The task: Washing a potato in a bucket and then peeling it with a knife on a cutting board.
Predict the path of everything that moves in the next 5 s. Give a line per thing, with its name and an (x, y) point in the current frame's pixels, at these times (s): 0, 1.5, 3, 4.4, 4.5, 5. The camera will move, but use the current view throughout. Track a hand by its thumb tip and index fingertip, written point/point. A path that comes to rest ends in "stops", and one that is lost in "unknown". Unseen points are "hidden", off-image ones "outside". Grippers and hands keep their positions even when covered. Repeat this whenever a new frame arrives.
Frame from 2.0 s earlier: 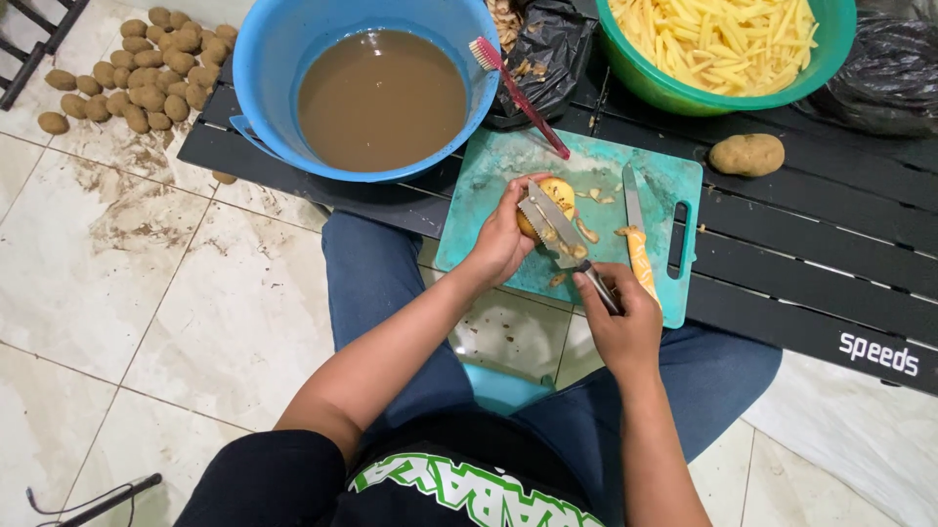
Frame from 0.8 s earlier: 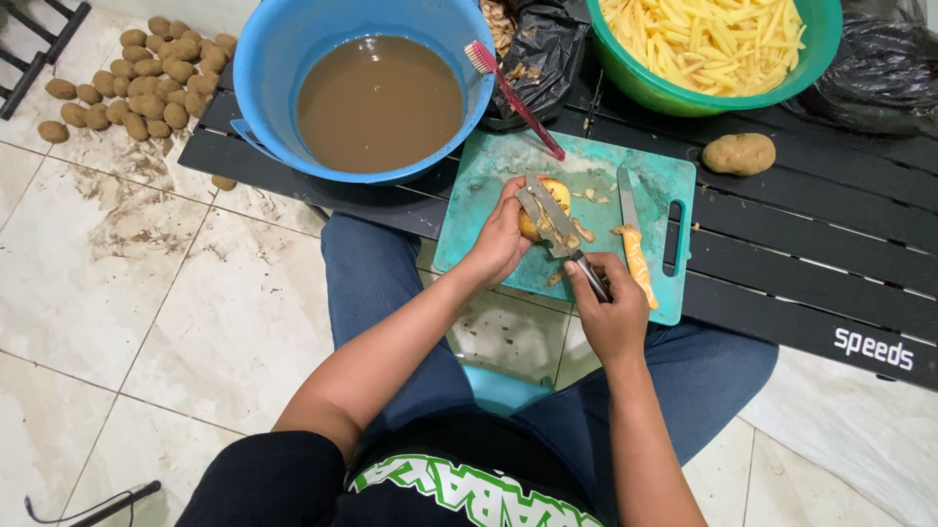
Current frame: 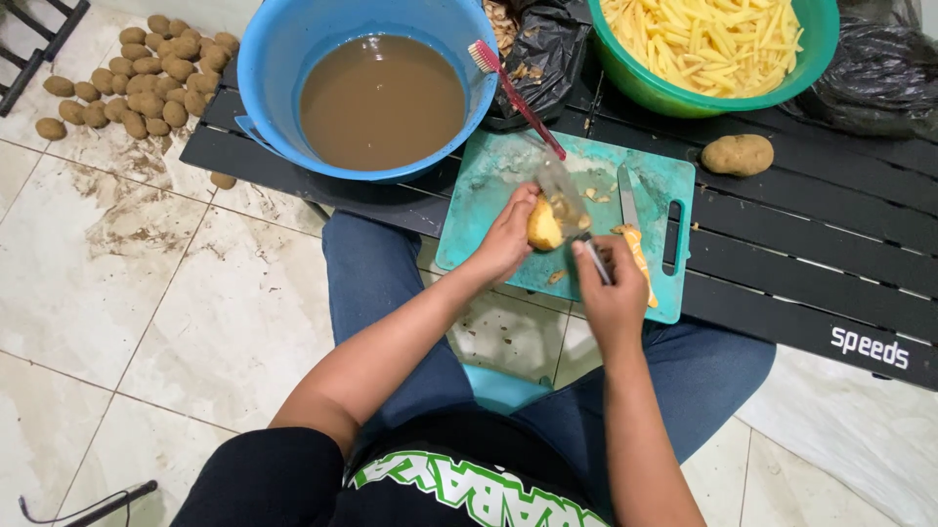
partly peeled potato: (544, 222) (543, 210) (552, 221) (544, 203) stops
black-handled peeler knife: (575, 217) (599, 221) (591, 230) (610, 230) (595, 233) (597, 241)
left hand: (536, 199)/(550, 193) (521, 188)/(542, 178) (557, 233)/(554, 194) (530, 197)/(533, 171) (527, 195)/(531, 172) (524, 190)/(527, 180)
right hand: (579, 249)/(591, 249) (607, 249)/(611, 255) (600, 264)/(613, 243) (615, 266)/(618, 258) (602, 273)/(607, 260) (600, 278)/(614, 266)

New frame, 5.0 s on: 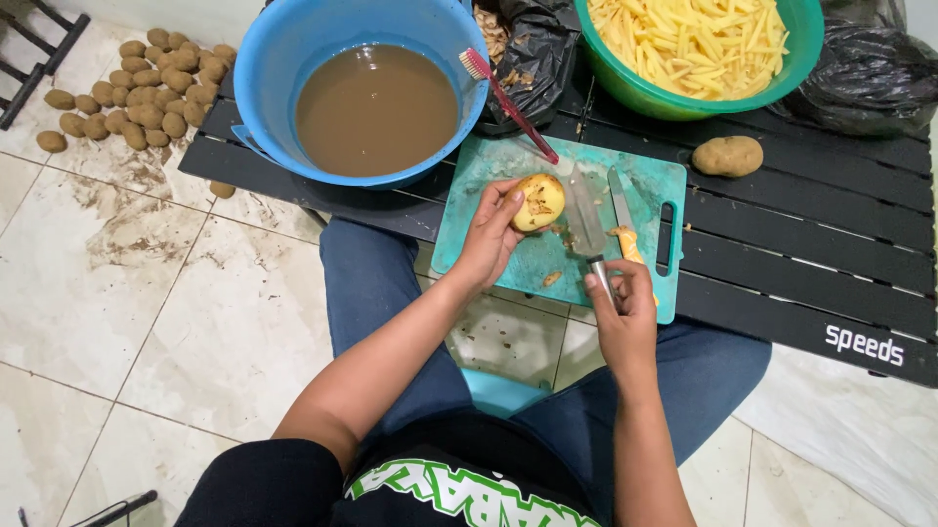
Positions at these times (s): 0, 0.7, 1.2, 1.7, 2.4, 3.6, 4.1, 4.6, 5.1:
partly peeled potato: (536, 202) (534, 207) (531, 211) (516, 194) (521, 196) (516, 215) (522, 215) (525, 215) (535, 218)
black-handled peeler knife: (591, 242) (569, 247) (567, 249) (542, 263) (543, 255) (547, 232) (549, 224) (552, 214) (583, 187)
left hand: (517, 192)/(520, 182) (516, 192)/(518, 183) (534, 204)/(523, 189) (498, 177)/(524, 192) (504, 171)/(526, 209) (512, 179)/(532, 208) (512, 176)/(538, 212) (513, 180)/(540, 222) (523, 192)/(539, 199)
right hand: (595, 278)/(608, 266) (575, 281)/(579, 273) (573, 277)/(572, 269) (554, 292)/(562, 279) (555, 279)/(563, 269) (555, 259)/(557, 260) (553, 251)/(557, 250) (554, 236)/(561, 232) (591, 214)/(595, 210)

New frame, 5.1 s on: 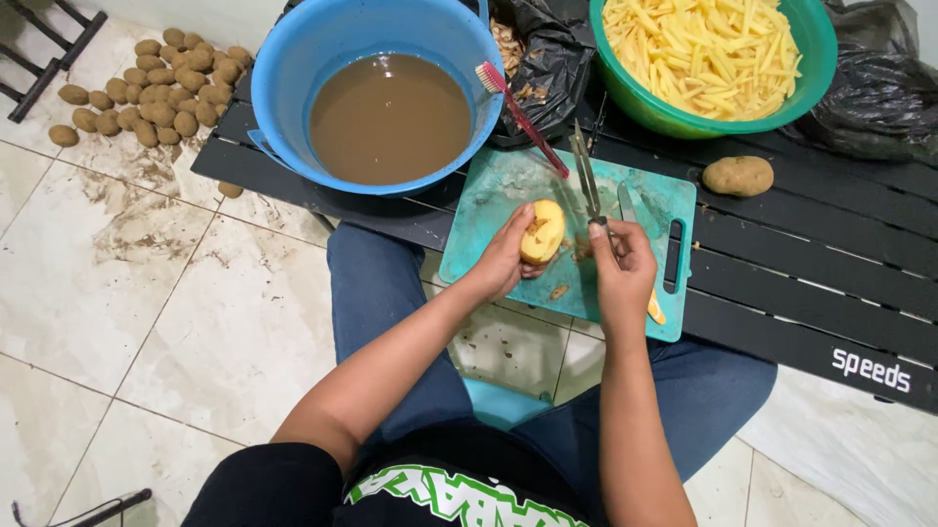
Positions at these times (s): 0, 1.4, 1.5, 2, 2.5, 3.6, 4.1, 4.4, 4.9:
partly peeled potato: (542, 231) (534, 204) (534, 205) (531, 217) (537, 223) (549, 234) (539, 215) (547, 225) (533, 212)
black-handled peeler knife: (592, 202) (558, 257) (557, 254) (576, 245) (578, 249) (606, 222) (584, 271) (614, 240) (595, 282)
left hand: (531, 205)/(547, 212) (522, 197)/(529, 208) (523, 197)/(528, 207) (521, 200)/(528, 206) (528, 205)/(537, 208) (535, 216)/(549, 212) (525, 207)/(528, 203) (530, 212)/(533, 206) (520, 205)/(516, 197)
right hand: (599, 229)/(604, 225) (572, 282)/(577, 278) (568, 279)/(577, 276) (584, 272)/(596, 263) (583, 273)/(597, 268) (610, 251)/(622, 248) (589, 299)/(606, 291) (615, 269)/(628, 265) (606, 309)/(619, 306)

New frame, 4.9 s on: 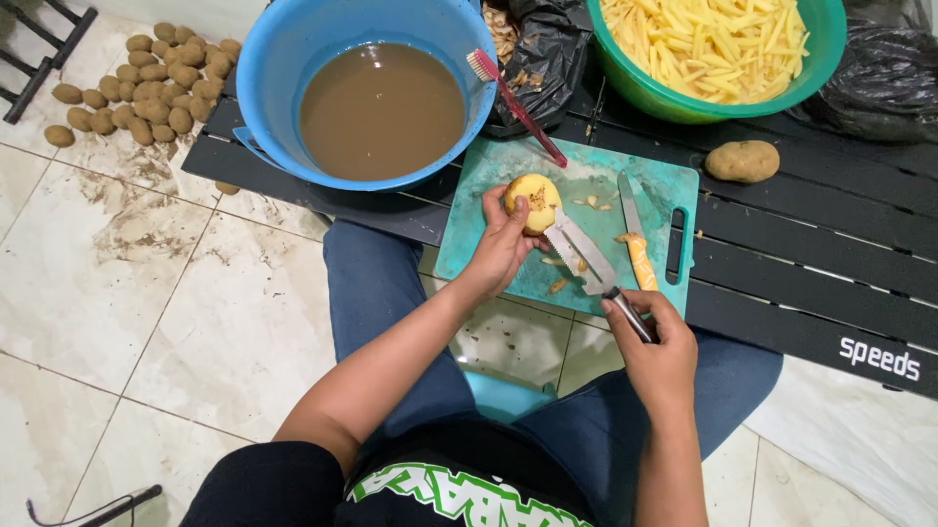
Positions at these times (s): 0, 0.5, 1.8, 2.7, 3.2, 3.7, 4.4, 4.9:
partly peeled potato: (532, 203) (536, 205) (548, 220) (538, 217) (540, 230) (556, 229) stops
black-handled peeler knife: (596, 275) (592, 275) (608, 222) (591, 250) (573, 254) (602, 231) (586, 242) (595, 236)
left hand: (518, 197)/(514, 188) (520, 200)/(517, 191) (522, 205)/(535, 200) (534, 213)/(532, 199) (536, 210)/(549, 199) (550, 230)/(557, 204) (556, 235)/(551, 205) (561, 251)/(557, 201)
right hand: (608, 303)/(621, 299) (601, 302)/(614, 297) (614, 255)/(626, 253) (600, 288)/(606, 274) (582, 286)/(594, 277) (609, 261)/(622, 251) (595, 273)/(606, 265) (607, 269)/(620, 254)

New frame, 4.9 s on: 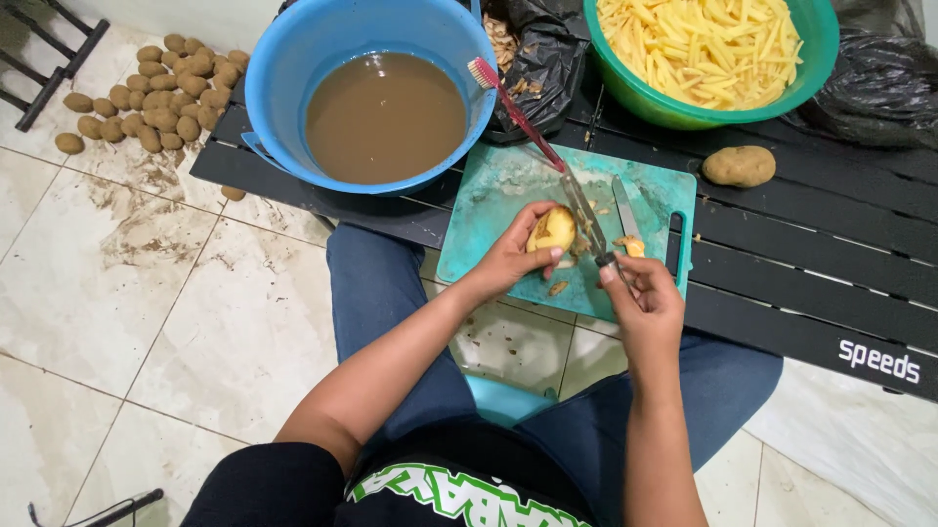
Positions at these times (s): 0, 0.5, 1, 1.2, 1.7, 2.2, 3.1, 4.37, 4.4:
partly peeled potato: (553, 231) (554, 235) (544, 235) (544, 234) (547, 234) (551, 229) (540, 212) stops
black-handled peeler knife: (595, 239) (599, 235) (584, 261) (584, 254) (582, 243) (597, 223) (580, 255) (586, 243) (584, 247)
left hand: (561, 253)/(557, 205) (562, 256)/(563, 210) (547, 235)/(553, 204) (546, 238)/(551, 209) (550, 242)/(556, 214) (544, 238)/(554, 205) (533, 186)/(555, 199) (544, 188)/(543, 196) (543, 187)/(543, 196)
right hand: (607, 271)/(619, 256) (607, 264)/(619, 253) (591, 288)/(604, 276) (593, 283)/(605, 274) (592, 270)/(603, 261) (608, 251)/(617, 239) (589, 289)/(598, 274) (600, 274)/(610, 261) (593, 278)/(605, 264)

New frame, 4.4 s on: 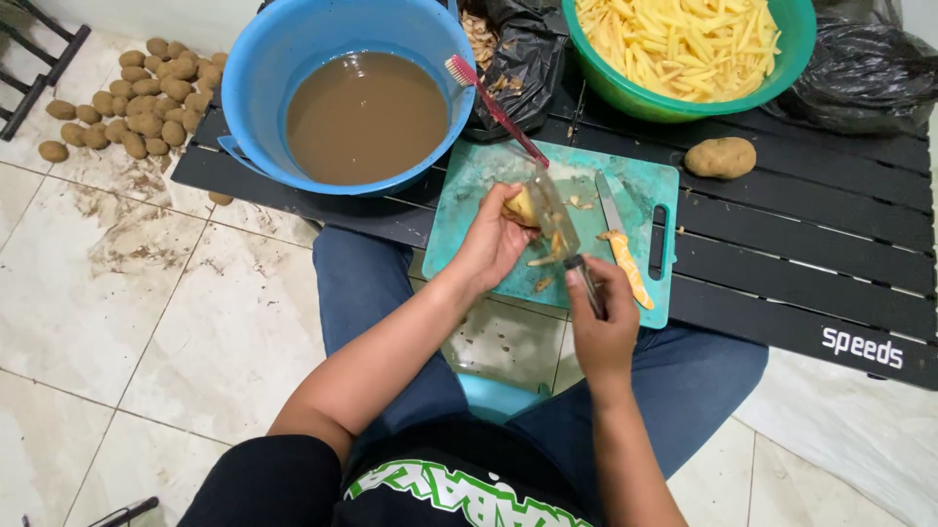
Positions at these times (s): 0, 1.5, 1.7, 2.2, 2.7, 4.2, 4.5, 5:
partly peeled potato: (522, 205) (519, 201) (519, 207) (520, 210) (525, 220) (530, 219) (551, 234) (528, 225)
black-handled peeler knife: (564, 243) (564, 239) (545, 244) (544, 240) (548, 228) (558, 230) (590, 207) (567, 257)
left hand: (523, 184)/(523, 193) (512, 176)/(534, 168) (507, 179)/(538, 183) (508, 184)/(526, 176) (507, 200)/(516, 188) (510, 195)/(523, 183) (545, 217)/(561, 203) (515, 201)/(538, 194)
right hand: (574, 274)/(586, 260) (571, 268)/(582, 260) (559, 273)/(566, 265) (556, 265)/(563, 260) (560, 251)/(566, 248) (570, 253)/(574, 250) (599, 235)/(608, 231) (579, 283)/(584, 276)

